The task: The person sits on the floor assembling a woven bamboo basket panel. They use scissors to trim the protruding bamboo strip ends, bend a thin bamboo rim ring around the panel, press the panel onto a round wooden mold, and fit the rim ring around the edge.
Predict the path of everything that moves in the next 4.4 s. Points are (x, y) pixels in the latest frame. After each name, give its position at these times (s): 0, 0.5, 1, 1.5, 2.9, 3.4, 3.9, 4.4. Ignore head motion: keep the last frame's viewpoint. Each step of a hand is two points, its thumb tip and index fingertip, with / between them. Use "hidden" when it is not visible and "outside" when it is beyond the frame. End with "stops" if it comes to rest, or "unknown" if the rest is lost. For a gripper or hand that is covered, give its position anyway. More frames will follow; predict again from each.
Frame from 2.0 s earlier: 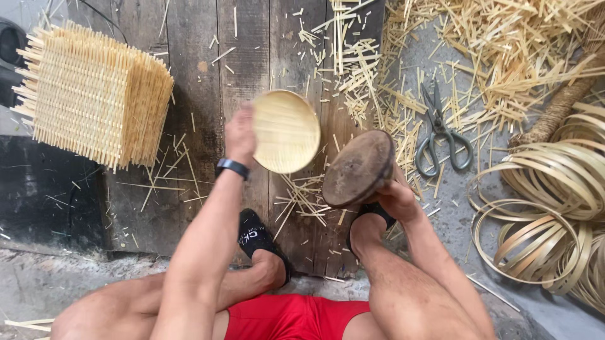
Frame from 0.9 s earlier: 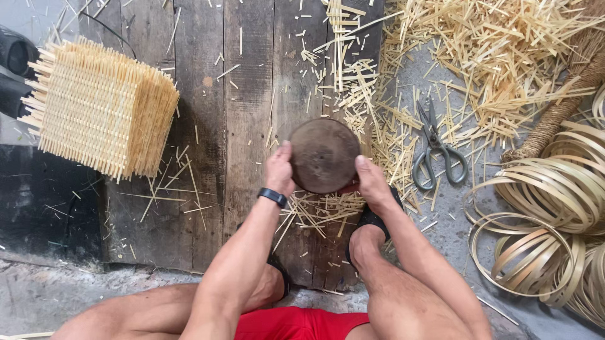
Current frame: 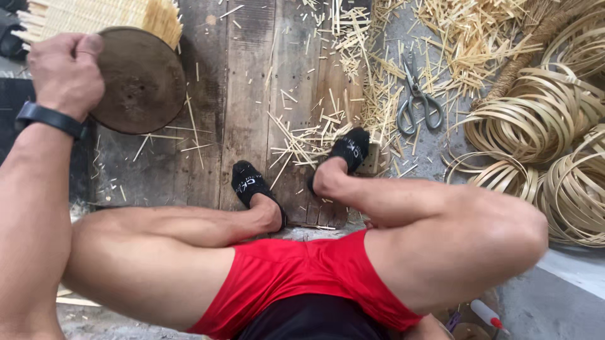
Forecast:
round dark wooden mold: (134, 80) (61, 67) (60, 43) (79, 57) (311, 32) (308, 46) (309, 41) hidden
woven bamboo panel: (87, 11) (87, 11) (87, 11) (87, 11) (87, 11) (87, 11) outside (310, 31)
left hand: (93, 38)/(92, 42) outside/(0, 49) outside outside/(14, 29) outside/(277, 8) (274, 20)/(271, 30) outside (309, 70)/(326, 50)
right hand: (417, 206)/(419, 200) (402, 208)/(403, 202) (414, 211)/(416, 206) (420, 218)/(420, 213) (434, 155)/(428, 154) (350, 104)/(351, 103) (351, 100)/(353, 101) (369, 39)/(357, 40)

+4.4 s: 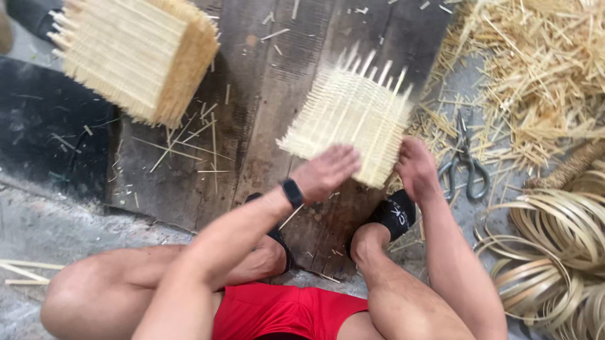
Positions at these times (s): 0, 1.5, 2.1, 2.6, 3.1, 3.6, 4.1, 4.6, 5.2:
woven bamboo panel: (348, 123) (341, 149) (329, 150) (330, 148) (338, 151) (350, 150) stops
thin bamboo rim ring: hidden hidden hidden hidden (556, 254) (413, 212) (387, 243) (394, 213) (385, 204)
left hand: (337, 169)/(359, 156) (331, 188)/(354, 158) (324, 203)/(346, 171) (325, 201)/(347, 170) (350, 195)/(352, 159) (382, 145)/(391, 159) (383, 187)/(368, 199) (341, 162)/(352, 187) (320, 158)/(336, 172)
right hand: (410, 147)/(397, 141) (377, 164)/(382, 161) (487, 273)/(508, 281) outside (558, 299)/(571, 299) (458, 279)/(449, 265) (445, 204)/(457, 237) (476, 203)/(455, 223) (456, 227)/(452, 217)

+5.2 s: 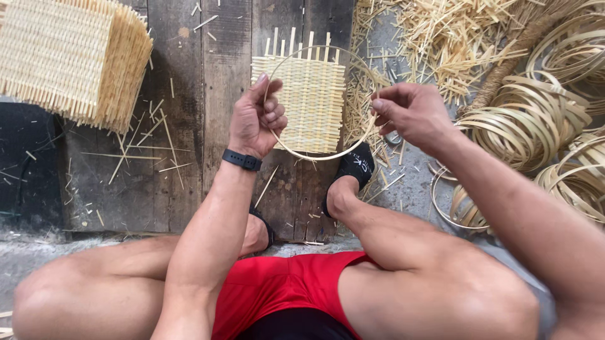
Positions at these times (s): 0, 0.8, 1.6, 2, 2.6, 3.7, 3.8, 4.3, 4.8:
woven bamboo panel: (298, 104) (298, 104) (298, 104) (298, 104) (292, 76) (297, 97) (293, 98) (304, 92) (305, 88)
thin bamboo rim ring: (321, 102) (295, 101) (294, 97) (297, 98) (292, 78) (294, 93) (293, 97) (306, 95) (308, 87)
left hand: (261, 74)/(277, 85) (260, 97)/(255, 93) (258, 98)/(252, 93) (260, 102)/(255, 98) (288, 46)/(289, 42) (288, 56)/(278, 58) (295, 78)/(279, 65) (304, 133)/(317, 123) (331, 106)/(315, 65)
right hand: (375, 103)/(373, 102) (331, 95)/(334, 91) (330, 84)/(333, 84) (333, 84)/(335, 84) (275, 129)/(270, 89) (332, 26)/(326, 32) (356, 42)/(361, 48) (399, 117)/(403, 113) (395, 121)/(401, 117)

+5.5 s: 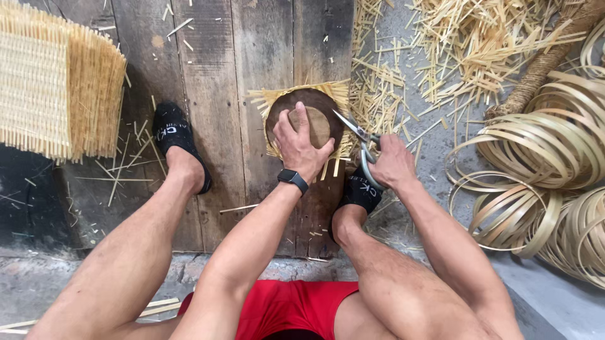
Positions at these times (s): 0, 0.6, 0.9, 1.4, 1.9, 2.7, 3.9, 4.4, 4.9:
round dark wooden mold: (304, 126) (311, 131) (314, 133) (312, 130) (313, 130) (310, 139) (308, 135) (310, 141) (314, 141)
woven bamboo panel: (304, 124) (311, 131) (314, 133) (311, 130) (311, 130) (309, 137) (307, 132) (310, 138) (314, 139)
thin bamboo rim ring: (304, 127) (311, 133) (314, 134) (312, 130) (313, 131) (310, 139) (308, 135) (310, 141) (314, 141)
large metal scissors: (365, 139) (377, 131) (374, 122) (377, 116) (382, 121) (364, 122) stops
left hand: (332, 142)/(299, 101) (328, 156)/(318, 107) (323, 164)/(327, 114) (329, 157)/(310, 103) (328, 156)/(318, 108) (315, 168)/(333, 125) (330, 154)/(315, 113) (320, 165)/(331, 131) (333, 166)/(334, 127)
right hand: (362, 154)/(383, 148) (387, 138)/(399, 135) (391, 131)/(399, 130) (393, 124)/(404, 126) (386, 141)/(410, 126) (380, 135)/(394, 131) (383, 133)/(396, 125) (377, 139)/(396, 128) (379, 139)/(397, 127)

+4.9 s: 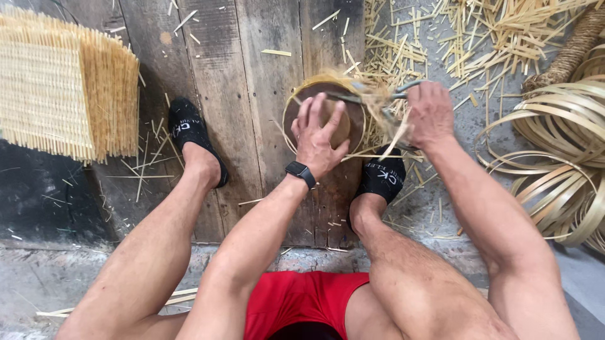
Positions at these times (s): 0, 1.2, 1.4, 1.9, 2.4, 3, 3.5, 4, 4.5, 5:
round dark wooden mold: (324, 121) (326, 136) (326, 136) (326, 135) (329, 127) (337, 136) (337, 135) (337, 136) (331, 136) (326, 117)
woven bamboo panel: (324, 119) (326, 136) (326, 136) (326, 135) (329, 127) (337, 136) (337, 135) (337, 136) (331, 136) (326, 117)
thin bamboo rim ring: (324, 121) (326, 136) (326, 136) (326, 135) (329, 127) (337, 136) (337, 135) (337, 136) (331, 136) (326, 117)
large metal scissors: (383, 98) (388, 108) (386, 107) (382, 95) (482, 30) stops
left hand: (346, 147)/(345, 104) (331, 171)/(354, 144) (326, 169)/(354, 145) (323, 168)/(353, 143) (344, 134)/(329, 90) (340, 113)/(337, 93) (340, 111)/(340, 88) (342, 108)/(340, 86) (299, 125)/(295, 120) (307, 149)/(308, 146)
right hand: (397, 115)/(417, 100) (408, 111)/(416, 109) (406, 110)/(415, 104) (402, 94)/(412, 84) (423, 90)/(437, 76) (363, 124)/(369, 118) (357, 122)/(362, 104) (359, 125)/(362, 106) (365, 135)/(369, 133) (358, 142)/(357, 144)

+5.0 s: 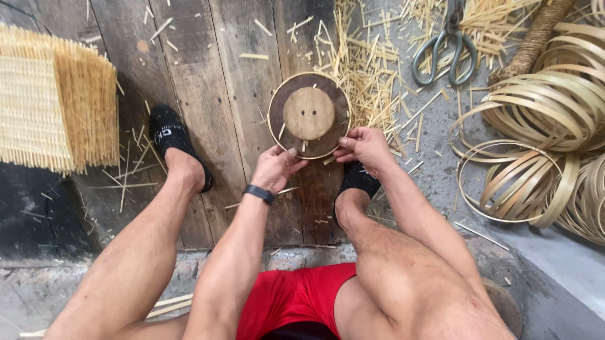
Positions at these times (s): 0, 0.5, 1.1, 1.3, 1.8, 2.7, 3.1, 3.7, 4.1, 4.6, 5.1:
round dark wooden mold: (309, 115) (313, 115) (314, 116) (314, 116) (313, 115) (376, 113) (380, 118) (320, 105) (289, 101) (288, 95) hidden
woven bamboo panel: (309, 115) (313, 115) (314, 116) (314, 116) (314, 115) (255, 112) (268, 115) hidden hidden hidden hidden
thin bamboo rim ring: (309, 115) (313, 115) (314, 116) (314, 116) (314, 115) (255, 112) (268, 115) hidden hidden hidden hidden
woven bamboo panel: (28, 108) (28, 108) (28, 108) (28, 108) (28, 108) (28, 108) (28, 108) (28, 108) (28, 108) outside (277, 91)
left hand: (292, 147)/(293, 144) (301, 152)/(301, 152) (285, 98)/(283, 92) (285, 99)/(280, 93) (264, 120)/(281, 128) (204, 100)/(226, 103) (238, 129)/(241, 126) (280, 90)/(291, 89) (206, 75)/(206, 72) outside (256, 139)/(267, 118)
right hand: (341, 138)/(341, 140) (342, 137)/(345, 131) (352, 115)/(351, 106) (351, 114)/(350, 107) (301, 139)/(300, 82) (416, 117)/(389, 100) (414, 120)/(394, 103) (363, 96)/(338, 95) (324, 107)/(317, 121) (331, 109)/(324, 115) (334, 90)/(325, 95)

